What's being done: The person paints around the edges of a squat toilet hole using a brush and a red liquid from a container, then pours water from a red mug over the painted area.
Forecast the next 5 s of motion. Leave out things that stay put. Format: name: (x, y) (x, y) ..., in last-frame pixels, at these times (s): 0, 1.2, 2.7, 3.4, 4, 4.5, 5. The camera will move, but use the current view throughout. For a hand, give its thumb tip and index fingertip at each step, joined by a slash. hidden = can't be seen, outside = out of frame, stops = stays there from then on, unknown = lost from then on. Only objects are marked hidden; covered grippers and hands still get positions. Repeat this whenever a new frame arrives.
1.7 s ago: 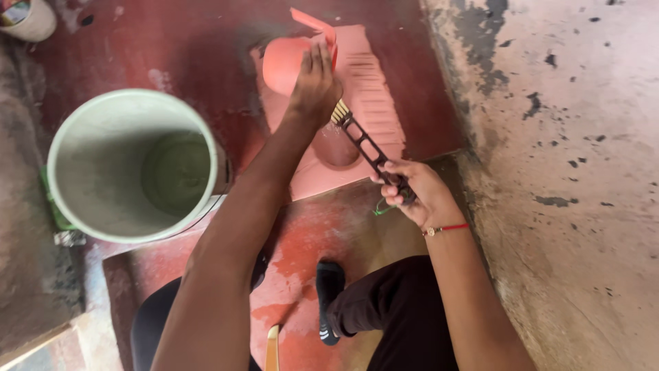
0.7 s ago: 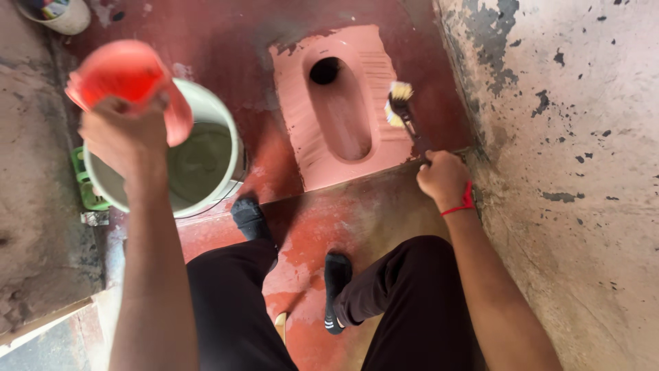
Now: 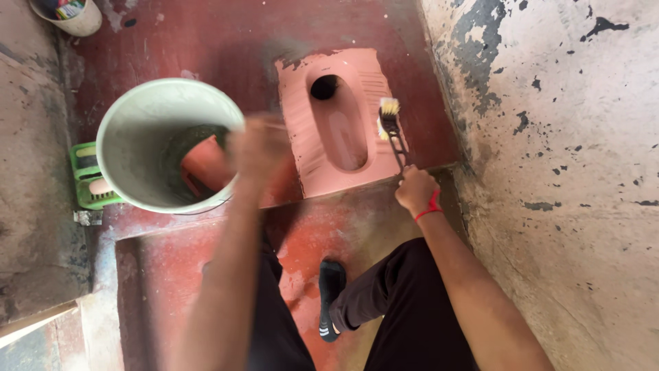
dark-handled toilet brush: (395, 139) (387, 122) (383, 107) (372, 106) (405, 124) (405, 140) (401, 133)
left hand: (287, 134)/(276, 121) (358, 182)/(361, 174) (357, 174)/(359, 166) (357, 176)/(360, 167) (354, 175)/(356, 168) (351, 178)/(354, 169) (367, 161)/(356, 159)
right hand: (402, 181)/(405, 174) (407, 172)/(406, 166) (400, 154)/(405, 149) (396, 156)/(394, 148) (413, 168)/(416, 163) (417, 186)/(420, 175) (418, 180)/(420, 166)

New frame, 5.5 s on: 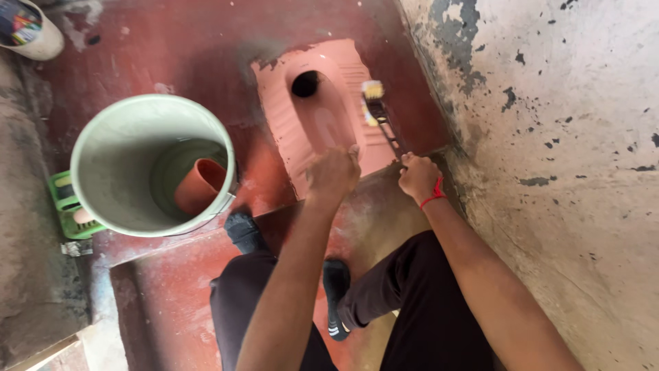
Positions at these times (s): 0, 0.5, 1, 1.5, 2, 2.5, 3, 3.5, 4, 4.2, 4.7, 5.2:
dark-handled toilet brush: (384, 124) (378, 125) (389, 135) (378, 150) (389, 142) (402, 143) (400, 149) (388, 128) (368, 89) (363, 96) (371, 109) (388, 127)
left hand: (355, 150)/(341, 163) (341, 167)/(341, 155) (340, 174)/(341, 162) (334, 175)/(345, 163) (335, 178)/(339, 168) (360, 177)/(361, 167) (361, 181)/(361, 172) (366, 181)/(366, 170) (345, 163)/(341, 154) (333, 156)/(334, 148) (326, 164)/(332, 158) (340, 177)/(343, 169)
right hand: (402, 170)/(403, 158) (400, 170)/(400, 159) (399, 179)/(405, 171) (399, 193)/(403, 189) (402, 183)/(408, 181) (419, 178)/(422, 172) (425, 180)/(426, 175) (402, 173)/(403, 165) (388, 142)/(383, 125) (388, 149)/(380, 134) (395, 157)/(399, 145) (402, 175)/(402, 163)

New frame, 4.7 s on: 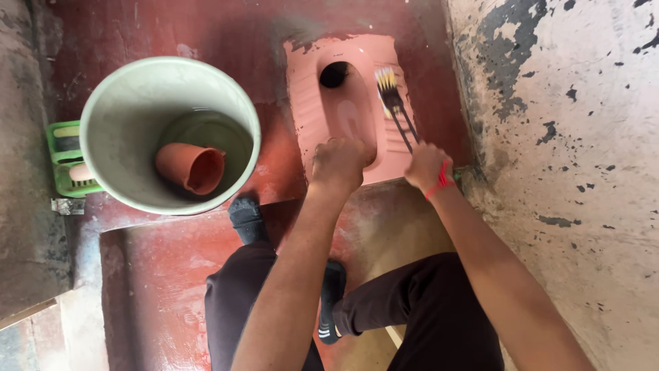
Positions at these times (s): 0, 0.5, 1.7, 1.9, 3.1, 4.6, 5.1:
dark-handled toilet brush: (397, 111) (413, 134) (400, 97) (401, 92) (304, 88) stops
left hand: (348, 166)/(355, 160) (361, 182)/(365, 173) (377, 171)/(380, 158) (376, 173)/(380, 158) (352, 160)/(354, 149) (351, 159)/(338, 147) (337, 143)/(330, 136)
right hand: (415, 166)/(421, 154) (420, 186)/(421, 173) (408, 150)/(416, 140) (401, 145)/(411, 133) (337, 138)/(341, 135) (333, 150)/(333, 140) (330, 149)/(332, 140)

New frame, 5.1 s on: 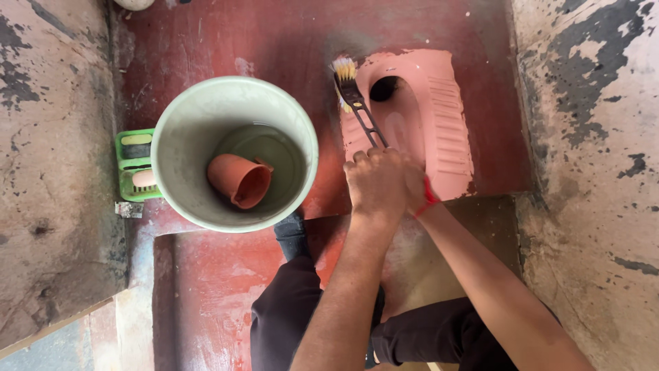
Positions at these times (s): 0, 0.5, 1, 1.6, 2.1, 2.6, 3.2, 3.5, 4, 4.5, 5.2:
dark-handled toilet brush: (359, 108) (371, 106) (369, 110) (390, 178) (388, 200) (386, 222) (384, 197) (374, 229) (384, 193) (386, 218) (390, 192)
left hand: (391, 171)/(384, 163) (384, 178)/(384, 162) (380, 169)/(379, 160) (370, 184)/(367, 171) (353, 214)/(355, 199) (374, 213)/(369, 198) (369, 204)/(373, 192) (366, 198)/(369, 190) (373, 205)/(371, 192) (367, 202)/(368, 191) (357, 203)/(362, 193)
right hand: (376, 170)/(378, 160) (388, 150)/(385, 147) (384, 155)/(387, 154) (427, 236)/(411, 214) (421, 259)/(404, 235) (416, 280)/(401, 255) (391, 249)/(388, 238) (384, 280)/(378, 260) (399, 242)/(398, 236) (421, 261)/(403, 244) (421, 247)/(417, 234)

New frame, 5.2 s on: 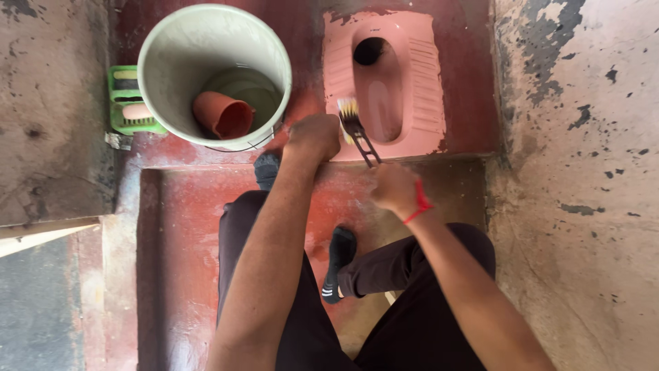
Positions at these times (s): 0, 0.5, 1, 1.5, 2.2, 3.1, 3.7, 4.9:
dark-handled toilet brush: (359, 137) (362, 156) (362, 155) (373, 149) (374, 134) (414, 146) (388, 169) (437, 110)
left hand: (325, 140)/(332, 134) (327, 142)/(330, 133) (329, 146)/(335, 138) (328, 143)/(335, 135) (333, 145)/(338, 138) (341, 149)/(346, 142) (356, 148)/(359, 141) (379, 151)/(383, 143)
right hand: (383, 190)/(382, 180) (390, 187)/(391, 185) (380, 209)/(377, 186) (380, 197)/(381, 195) (378, 180)/(371, 164) (428, 203)/(430, 192) (395, 219)/(397, 211) (428, 157)/(433, 146)

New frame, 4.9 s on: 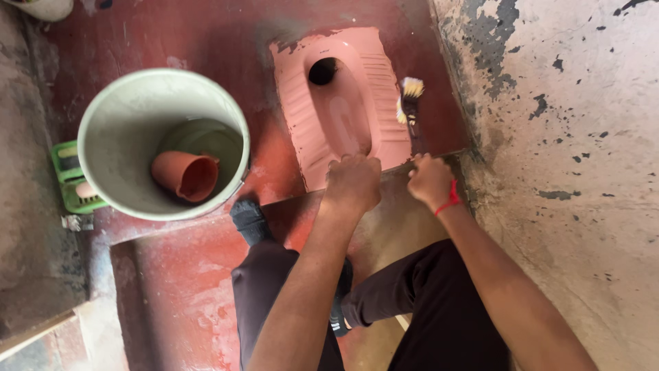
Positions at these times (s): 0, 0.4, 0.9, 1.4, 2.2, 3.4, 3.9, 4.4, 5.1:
dark-handled toilet brush: (413, 122) (417, 90) (375, 86) (403, 84) (391, 93) (390, 107) (403, 107) stops
left hand: (366, 183)/(368, 173) (354, 153)/(365, 141) (356, 155)/(364, 143) (352, 158)/(366, 142) (355, 156)/(364, 144) (352, 158)/(362, 147) (348, 162)/(352, 154) (343, 155)/(345, 151) (342, 159)/(346, 153)
right hand: (414, 170)/(416, 157) (416, 143)/(418, 134) (399, 143)/(398, 139) (409, 140)/(412, 133) (410, 152)/(410, 147) (413, 160)/(414, 148) (418, 158)/(417, 151) (418, 159)/(418, 145) (418, 156)/(420, 142)

